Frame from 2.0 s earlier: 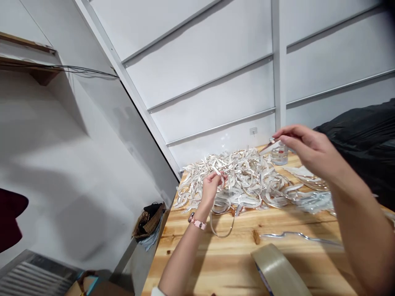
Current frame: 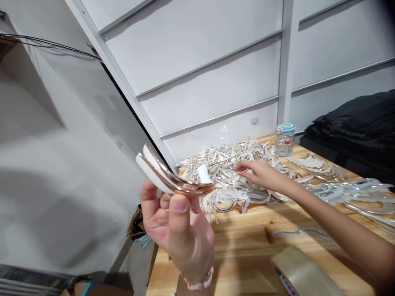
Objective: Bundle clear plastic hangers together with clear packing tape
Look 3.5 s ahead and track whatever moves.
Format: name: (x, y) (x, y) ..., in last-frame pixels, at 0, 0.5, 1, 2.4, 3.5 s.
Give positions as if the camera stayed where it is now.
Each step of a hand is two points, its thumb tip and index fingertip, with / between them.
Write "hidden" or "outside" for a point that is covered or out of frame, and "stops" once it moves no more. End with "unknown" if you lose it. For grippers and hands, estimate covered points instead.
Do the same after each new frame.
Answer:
bundle of curved white and rose-gold plastic pieces: (170, 181) (170, 185) (165, 186) (205, 162) (256, 162)
left hand: (179, 193)/(157, 180) (176, 196)/(152, 184) (172, 196)/(147, 185) (204, 170)/(189, 160) (247, 167)/(227, 158)
right hand: (239, 172)/(235, 171) (232, 182)/(229, 179) (230, 167)/(231, 166) (242, 150)/(241, 137) (261, 189)/(263, 196)

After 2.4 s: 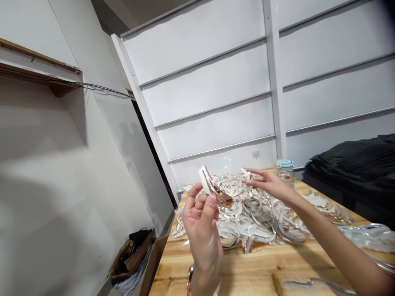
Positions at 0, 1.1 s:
bundle of curved white and rose-gold plastic pieces: (214, 187) (254, 192)
left hand: (213, 194)/(201, 185) (247, 196)/(231, 187)
right hand: (245, 181)/(244, 169) (258, 215)/(261, 223)

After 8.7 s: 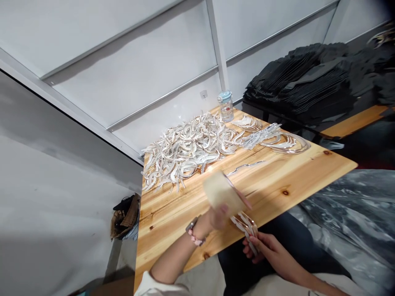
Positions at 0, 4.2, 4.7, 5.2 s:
bundle of curved white and rose-gold plastic pieces: (247, 228) hidden hidden (251, 243)
roll of clear packing tape: (225, 194) hidden hidden (245, 212)

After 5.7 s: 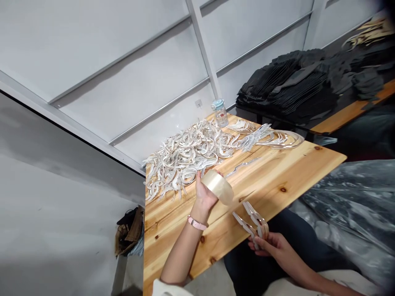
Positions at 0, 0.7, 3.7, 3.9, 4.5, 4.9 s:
roll of clear packing tape: (218, 187) (205, 180) (205, 187) (205, 186) (200, 181) (199, 179)
left hand: (200, 171)/(212, 171) (186, 172)/(206, 168) (201, 173)/(200, 176) (199, 173)/(198, 176) (186, 169)/(187, 171) (184, 168)/(185, 170)

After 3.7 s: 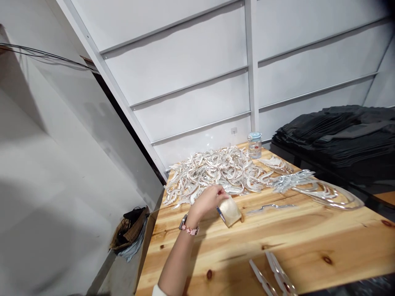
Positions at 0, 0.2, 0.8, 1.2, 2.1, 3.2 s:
bundle of curved white and rose-gold plastic pieces: hidden hidden hidden hidden (227, 220) (226, 228)
roll of clear packing tape: (229, 211) (229, 211) (222, 203) (222, 202) (226, 208) (225, 214)
left hand: (228, 196)/(226, 198) (226, 195)/(224, 198) (212, 186)/(212, 189) (210, 185)/(210, 187) (217, 183)/(217, 186) (224, 190)/(221, 193)

